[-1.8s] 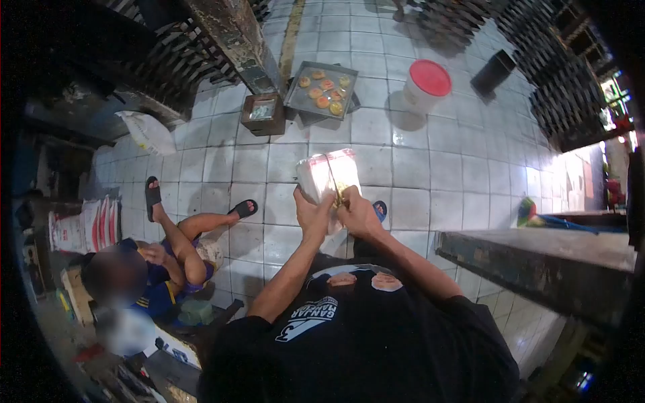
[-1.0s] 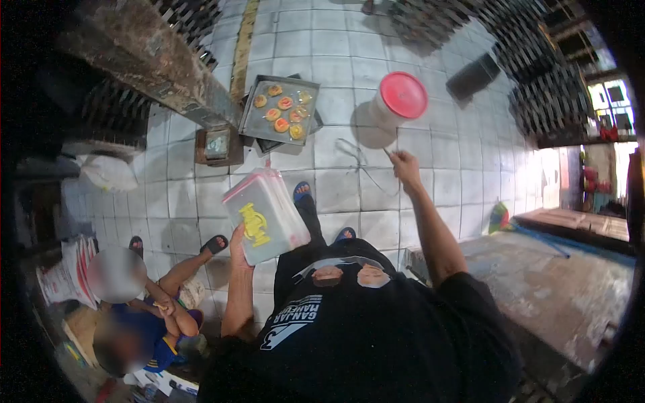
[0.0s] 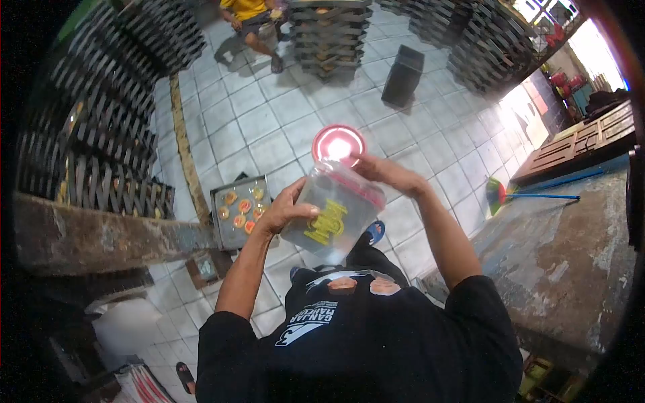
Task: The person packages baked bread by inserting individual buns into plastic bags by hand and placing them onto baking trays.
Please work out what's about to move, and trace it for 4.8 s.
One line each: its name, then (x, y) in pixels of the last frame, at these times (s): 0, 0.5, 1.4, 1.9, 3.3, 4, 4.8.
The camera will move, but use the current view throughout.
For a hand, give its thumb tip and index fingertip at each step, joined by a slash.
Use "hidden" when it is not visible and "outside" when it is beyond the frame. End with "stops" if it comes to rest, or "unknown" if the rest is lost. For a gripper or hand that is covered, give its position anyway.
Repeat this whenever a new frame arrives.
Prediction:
thick bundle of printed plastic bags: (333, 212) (406, 163) (422, 75) (411, 61) stops
bucket with red lid: (339, 146) (339, 146) (339, 146) hidden (339, 151) (377, 147) hidden
left hand: (318, 213)/(321, 182) (430, 131)/(427, 131) (430, 45)/(425, 48) (424, 37)/(424, 41) (322, 135)/(308, 145) (350, 130)/(345, 139) (344, 118)/(343, 123)
right hand: (370, 163)/(350, 158) (443, 136)/(432, 131) (443, 60)/(442, 64) (423, 46)/(421, 51) (368, 53)/(370, 54) (343, 56)/(341, 54) (359, 50)/(358, 45)

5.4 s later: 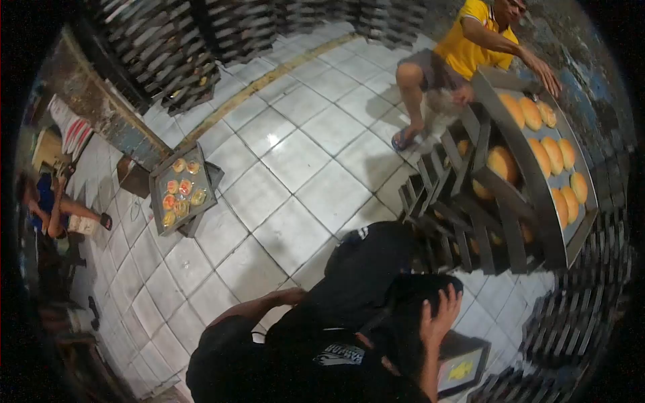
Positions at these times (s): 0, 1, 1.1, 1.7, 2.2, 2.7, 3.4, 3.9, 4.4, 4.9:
thin stack of printed plastic bags: hidden hidden hidden hidden (455, 376) (455, 374) (485, 381) (405, 268) (377, 307) (389, 311)
left hand: (308, 301)/(310, 303) (400, 261)/(406, 251) (405, 264)/(411, 253) (421, 268)/(425, 259) (404, 252)/(408, 244) (413, 260)/(417, 253) (439, 296)/(447, 289) (394, 247)/(405, 247) (364, 292)/(377, 282) (413, 302)/(415, 302)
right hand: (428, 302)/(441, 292) (453, 318)/(449, 318) (453, 341)/(455, 340) (467, 356)/(466, 366) (468, 365)/(463, 368) (465, 362)/(462, 364) (495, 383)/(494, 381) (442, 289)/(465, 277) (403, 307)/(424, 288) (452, 306)/(457, 289)

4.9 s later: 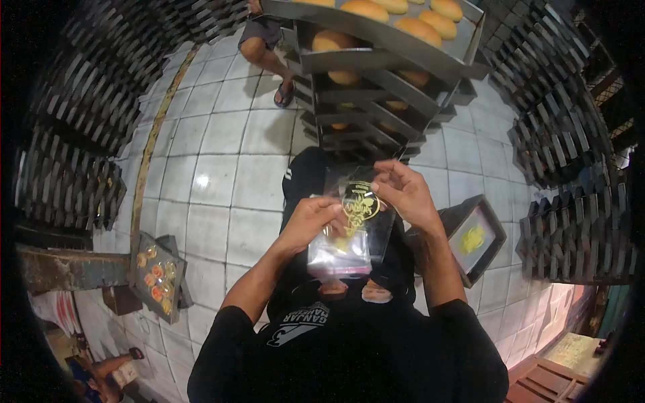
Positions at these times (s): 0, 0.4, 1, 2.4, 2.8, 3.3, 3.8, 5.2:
clear bag with yellow logo: (360, 205) (336, 161) (335, 150) (298, 139) (306, 126) (321, 129) (305, 153) (305, 147)
golden bun: (418, 30) (418, 30) (418, 30) (425, 32) (412, 64) (337, 157) (308, 172) (307, 149)
left hand: (340, 211)/(347, 209) (318, 167)/(325, 174) (323, 162)/(325, 166) (285, 156)/(297, 161) (294, 133)/(300, 136) (308, 135)/(325, 136) (292, 154)/(311, 150) (303, 150)/(306, 142)
right hand: (375, 187)/(373, 170) (350, 177)/(349, 172) (343, 176)/(344, 167) (402, 20)/(417, 18) (394, 83)/(405, 50) (349, 171)/(344, 156) (321, 185)/(313, 165) (313, 182)/(301, 150)

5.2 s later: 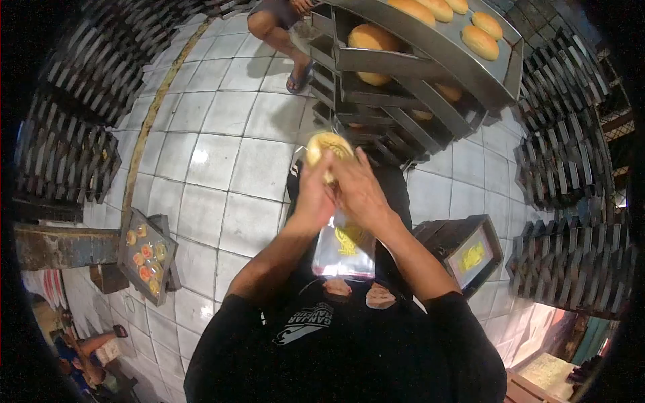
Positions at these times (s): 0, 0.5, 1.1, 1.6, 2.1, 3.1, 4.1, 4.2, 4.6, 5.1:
clear bag with yellow logo: (329, 151) (317, 145) (319, 155) (306, 154) (317, 158) (329, 165) (320, 149) (318, 169) (360, 158) (468, 46)
golden bun: (329, 151) (318, 141) (319, 151) (304, 148) (318, 155) (329, 165) (320, 149) (318, 169) (360, 158) (468, 46)
left hand: (327, 155)/(328, 143) (295, 132)/(324, 129) (292, 138)/(321, 134) (275, 142)/(300, 132) (290, 142)/(314, 140) (303, 150)/(317, 148) (284, 150)/(286, 157) (288, 177)/(291, 185) (317, 159)/(326, 157) (334, 223)/(323, 217)
right hand: (333, 191)/(326, 155) (336, 176)/(330, 158) (315, 210)/(327, 205) (333, 262)/(339, 257) (319, 215)/(326, 212) (346, 164)/(348, 158) (353, 145)/(350, 153) (350, 177)/(350, 187) (362, 177)/(375, 150) (393, 196)/(407, 165)

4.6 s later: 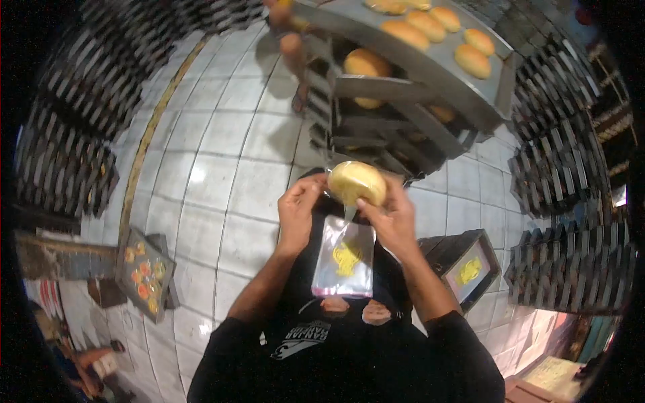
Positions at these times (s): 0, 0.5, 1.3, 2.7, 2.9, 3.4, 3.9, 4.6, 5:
thin stack of printed plastic bags: (345, 258) (348, 258) (349, 240) (343, 261) stops
clear bag with yellow logo: (356, 184) (461, 71) stops
golden bun: (356, 184) (461, 71) stops
clear bag with yellow logo: hidden hidden hidden (343, 190) (323, 161) (324, 149) (309, 181) (319, 166) (311, 165)
golden bun: (405, 34) hidden hidden (417, 30) (436, 20) (352, 185) (319, 201) (315, 168) (310, 161)
left hand: (315, 185)/(323, 183) (332, 246)/(321, 240) (327, 230)/(343, 220) (320, 202)/(328, 201) (303, 171)/(314, 168) (317, 151)/(327, 152) (307, 179)/(328, 178) (309, 174)/(308, 157) (279, 159)/(310, 151)
right hand: (359, 202)/(370, 175) (388, 219)/(402, 188) (383, 229)/(390, 206) (392, 29)/(406, 21) (433, 10)/(430, 10) (355, 206)/(359, 184) (331, 217)/(327, 200) (324, 203)/(313, 172) (319, 209)/(313, 190)

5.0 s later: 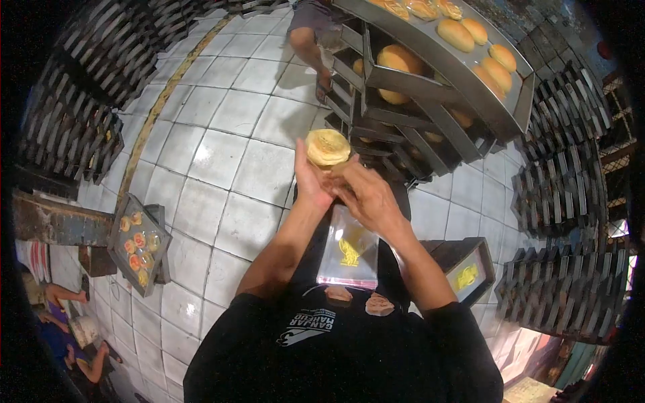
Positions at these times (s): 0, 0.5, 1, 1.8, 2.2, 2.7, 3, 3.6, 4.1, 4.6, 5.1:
clear bag with yellow logo: (328, 151) (331, 190) (344, 181) (445, 104) (426, 29) stops
golden bun: (328, 147) (331, 187) (343, 193) (445, 104) (426, 29) stops
clear bag with yellow logo: hidden hidden hidden hidden hidden (356, 182) (333, 157) (356, 139) (346, 162) (343, 149) (326, 154)
golden bun: (496, 74) (496, 74) (496, 74) (496, 74) (496, 74) (496, 74) (499, 65) (388, 176) (345, 166) (343, 149) (323, 151)
left hand: (303, 139)/(334, 135) (307, 166)/(334, 167) (326, 148)/(333, 158) (357, 164)/(352, 143) (340, 240)/(350, 227) (342, 194)/(340, 205) (319, 176)/(328, 176) (351, 141)/(360, 145) (330, 165)/(348, 162) (335, 144)/(342, 138) (293, 143)/(327, 137)
right hand: (339, 193)/(336, 173) (345, 208)/(348, 190) (369, 155)/(372, 164) (470, 122)/(507, 94) (378, 231)/(381, 214) (504, 41)/(504, 47) (492, 65)/(496, 59) (394, 196)/(395, 177) (353, 200)/(350, 170) (355, 177)/(353, 151) (345, 202)/(353, 203)

